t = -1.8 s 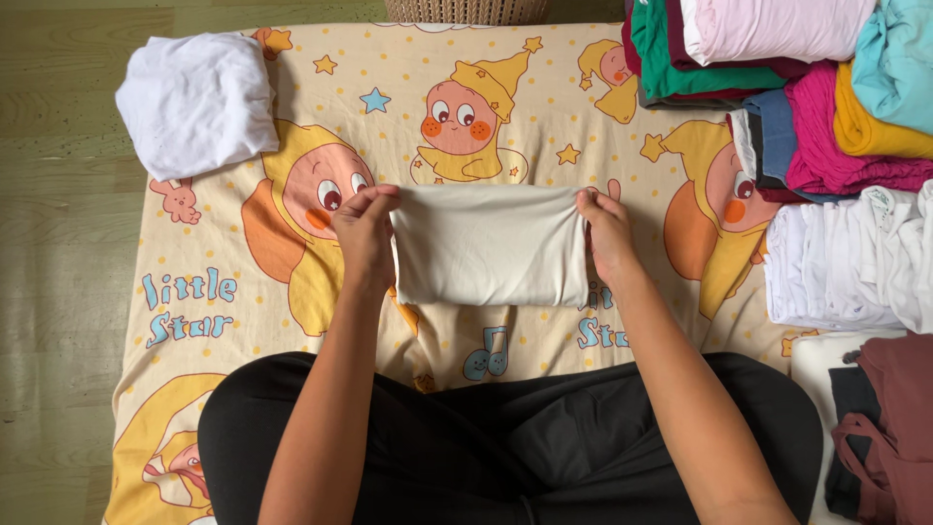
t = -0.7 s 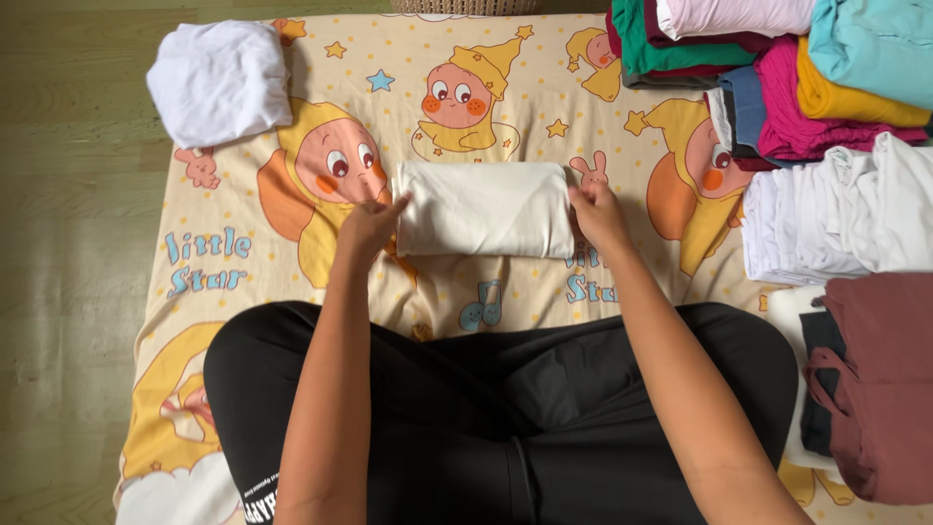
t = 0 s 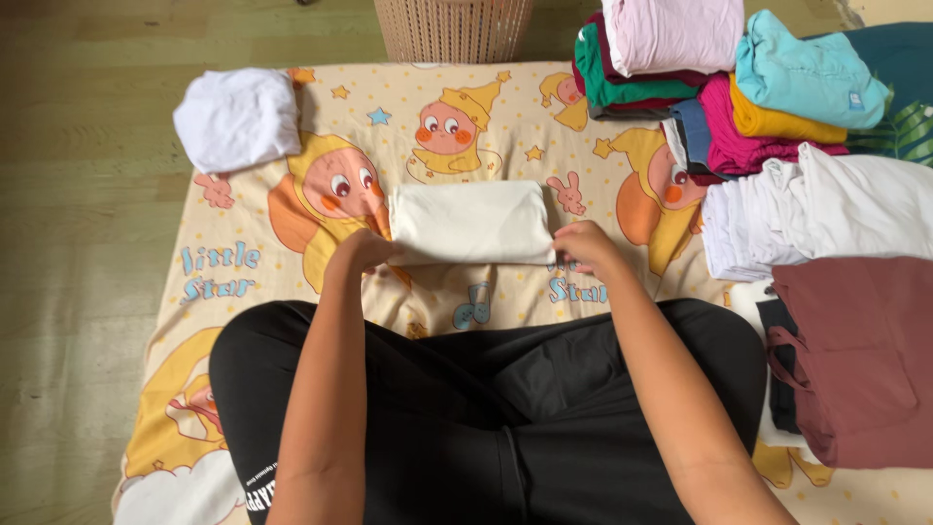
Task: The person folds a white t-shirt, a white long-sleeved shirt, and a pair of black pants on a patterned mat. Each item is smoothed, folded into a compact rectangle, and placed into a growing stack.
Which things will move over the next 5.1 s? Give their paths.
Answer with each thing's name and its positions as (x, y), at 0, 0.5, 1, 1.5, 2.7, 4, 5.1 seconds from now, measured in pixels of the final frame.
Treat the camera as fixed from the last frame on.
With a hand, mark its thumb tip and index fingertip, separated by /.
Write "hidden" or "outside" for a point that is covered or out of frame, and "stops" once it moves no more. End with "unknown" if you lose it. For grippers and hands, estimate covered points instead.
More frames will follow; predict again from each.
cream folded shirt: (471, 223) (471, 221) (721, 183) (851, 217) hidden (854, 221) (854, 221)
white t-shirt with round logo: (238, 118) (238, 118) (238, 118) (238, 118) (238, 118) (398, 92) (447, 214)
left hand: (401, 247)/(384, 254) (435, 228)/(423, 241) (673, 180)/(668, 173) (769, 239)/(756, 239) (298, 185)/(306, 191) (457, 178)/(438, 174) (510, 207)/(512, 180)
right hand: (545, 245)/(553, 246) (529, 223)/(528, 220) (860, 174)/(870, 154) outside (358, 207)/(357, 197) (603, 73)/(617, 30) (548, 229)/(539, 227)

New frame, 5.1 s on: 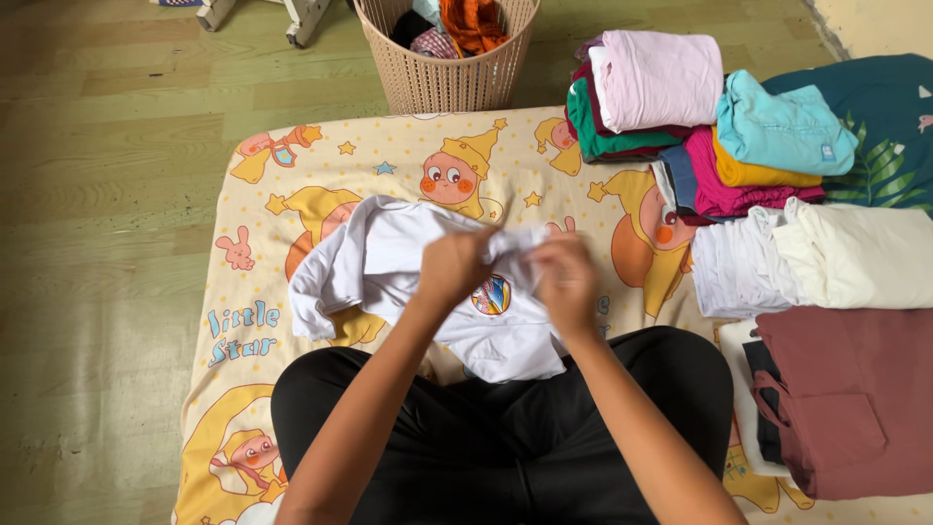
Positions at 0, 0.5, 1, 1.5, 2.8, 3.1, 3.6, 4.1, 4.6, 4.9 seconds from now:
white t-shirt with round logo: (430, 284) (478, 244) (554, 114) (446, 229) (473, 262) (467, 270) (483, 235) (459, 246) (464, 243) (468, 248)
left hand: (495, 255)/(495, 229) (416, 217)/(422, 221) (359, 277)/(343, 265) (433, 306)/(417, 280) (433, 255)/(412, 209) (426, 263)/(401, 196) (428, 239)/(387, 188) (302, 239)/(260, 229) (349, 277)/(338, 295) (367, 271)/(363, 297)
right hand: (533, 276)/(524, 275) (516, 254)/(512, 227) (418, 90)/(409, 60) (525, 254)/(520, 237) (504, 185)/(520, 167) (491, 188)/(498, 186) (544, 141)/(569, 118) (452, 188)/(452, 163) (378, 319)/(395, 304) (376, 292)/(382, 295)

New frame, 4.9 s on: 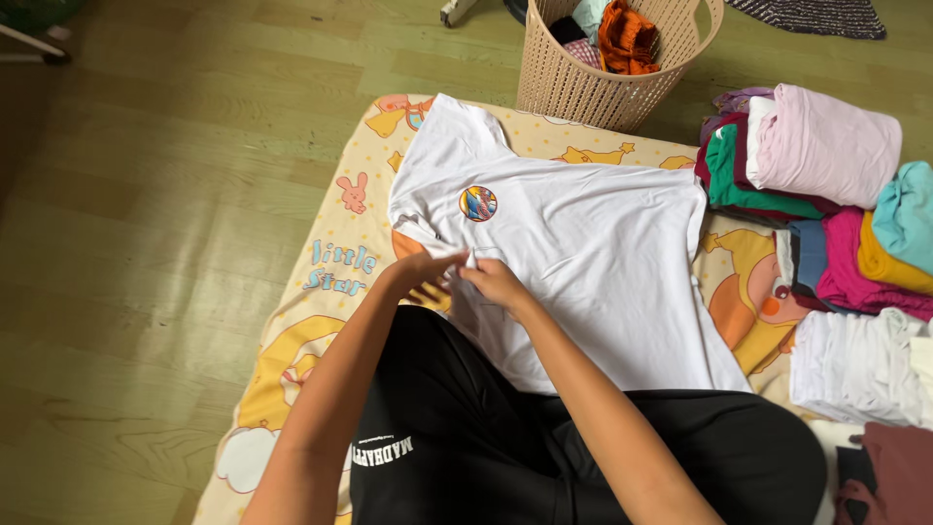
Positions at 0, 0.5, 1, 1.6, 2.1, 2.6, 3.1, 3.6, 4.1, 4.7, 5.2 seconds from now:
white t-shirt with round logo: (566, 262) (568, 260) (581, 243) (555, 303) (522, 275) (550, 277) (566, 296) (564, 323) (549, 299) (556, 206) (540, 226)
left hand: (457, 254)/(441, 277) (408, 218)/(425, 219) (397, 212)/(412, 202) (362, 288)/(349, 260) (525, 398)/(531, 376) (525, 403)/(527, 401) (444, 357)/(428, 332) (378, 431)/(383, 451) (355, 377)/(355, 334) (373, 217)/(371, 241) (415, 147)/(418, 158)
right hand: (458, 276)/(460, 280) (435, 290)/(461, 265) (549, 291)/(540, 274) (444, 498)/(412, 450) (681, 360)/(696, 348) (749, 383)/(751, 375) (533, 405)/(529, 416) (522, 439)/(536, 459) (517, 398)/(483, 371) (528, 239)/(498, 225) (508, 143)/(505, 142)

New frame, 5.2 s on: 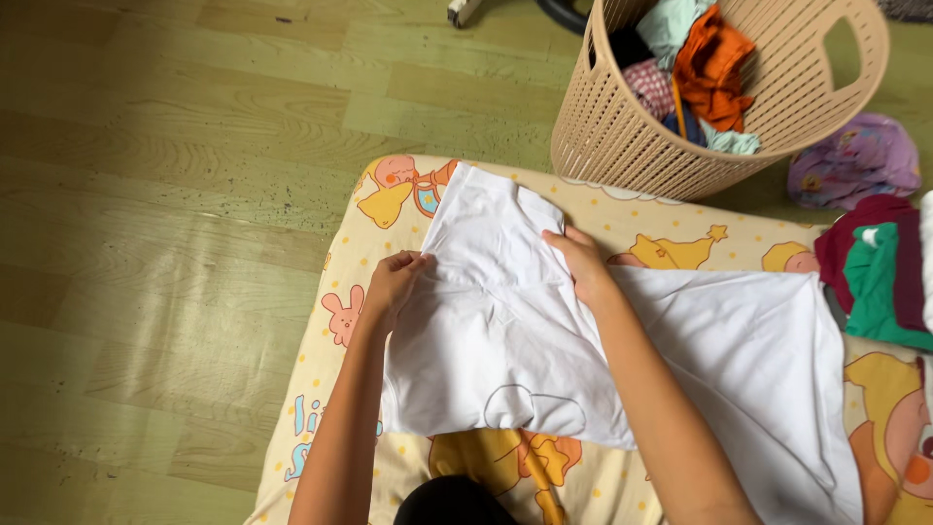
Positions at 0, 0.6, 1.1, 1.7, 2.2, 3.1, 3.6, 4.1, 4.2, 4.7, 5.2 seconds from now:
white t-shirt with round logo: (598, 357) (601, 362) (589, 365) (587, 363) (589, 361) (607, 368) (578, 431) (559, 394) (575, 394) (581, 496) (568, 412)
left hand: (426, 255)/(431, 266) (420, 259)/(421, 264) (426, 273)/(414, 271) (418, 276)/(418, 271) (428, 277)/(422, 271) (390, 407)/(376, 405) (326, 449)/(303, 438) outside outside outside (590, 412)/(586, 362)
right hand: (546, 238)/(540, 231) (533, 206)/(533, 196) (481, 192)/(487, 176) (488, 172)/(495, 160) (552, 210)/(559, 207) (630, 441)/(630, 427) outside outside/(739, 524) outside outside (901, 427)/(890, 411)

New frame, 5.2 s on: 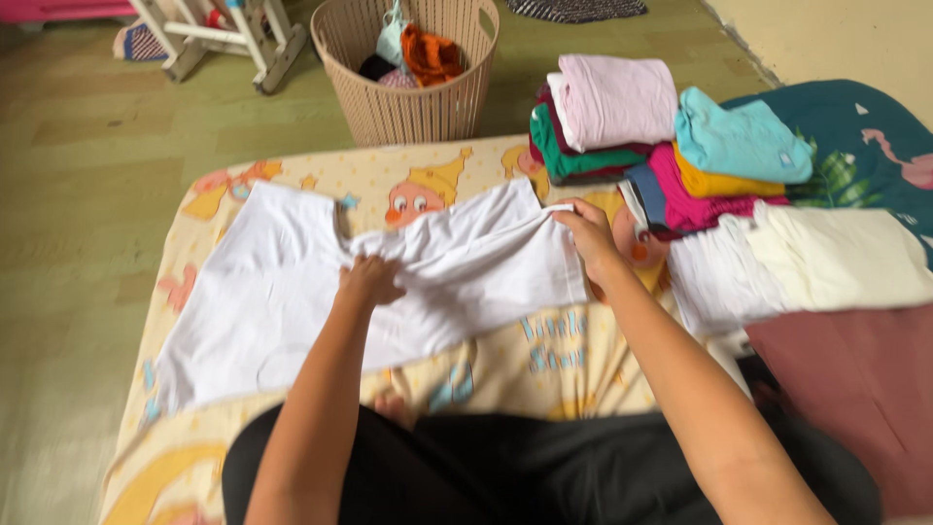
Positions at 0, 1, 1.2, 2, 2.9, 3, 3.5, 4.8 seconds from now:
white t-shirt with round logo: (382, 295) (373, 288) (392, 292) (428, 299) (414, 302) (408, 302) (408, 294) (505, 278)
left hand: (404, 295)/(396, 264) (394, 246)/(374, 230) (484, 321)/(473, 270) (463, 346)/(454, 323) (215, 271)/(308, 271) (207, 272)/(308, 273) (190, 287)/(278, 269) (473, 274)/(459, 227)
right hand: (557, 215)/(552, 210) (555, 248)/(579, 258) (566, 261)/(587, 266) (559, 286)/(565, 260) (314, 219)/(318, 191) (313, 219)/(318, 201) (328, 340)/(320, 327) (486, 272)/(479, 243)

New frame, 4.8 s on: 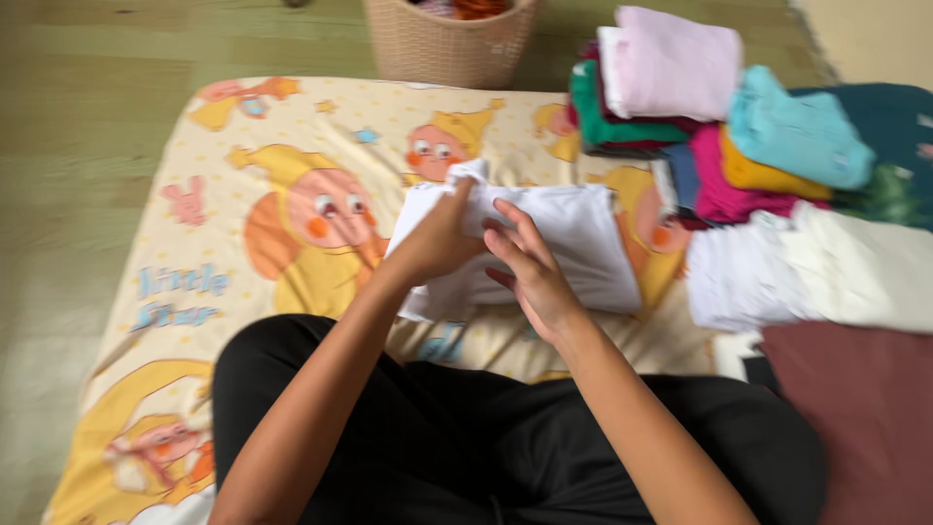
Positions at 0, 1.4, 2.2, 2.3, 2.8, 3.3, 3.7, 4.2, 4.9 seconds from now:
white t-shirt with round logo: (513, 248) (512, 253) (512, 252) (511, 248) (531, 190) (491, 215) (488, 220) (479, 253) (485, 238)
left hand: (481, 240)/(474, 190) (440, 235)/(404, 222) (444, 227)/(437, 231) (447, 218)/(449, 224) (444, 293)/(456, 277) (458, 278)/(434, 261) (456, 295)/(444, 286) (437, 324)/(426, 295) (482, 340)/(477, 289)
right hand: (498, 236)/(493, 207) (563, 262)/(583, 262) (577, 271)/(617, 269) (577, 268)/(590, 268) (601, 102)/(637, 44) (546, 295)/(564, 283) (540, 291)/(548, 295) (547, 345)/(555, 310) (539, 316)/(510, 296)

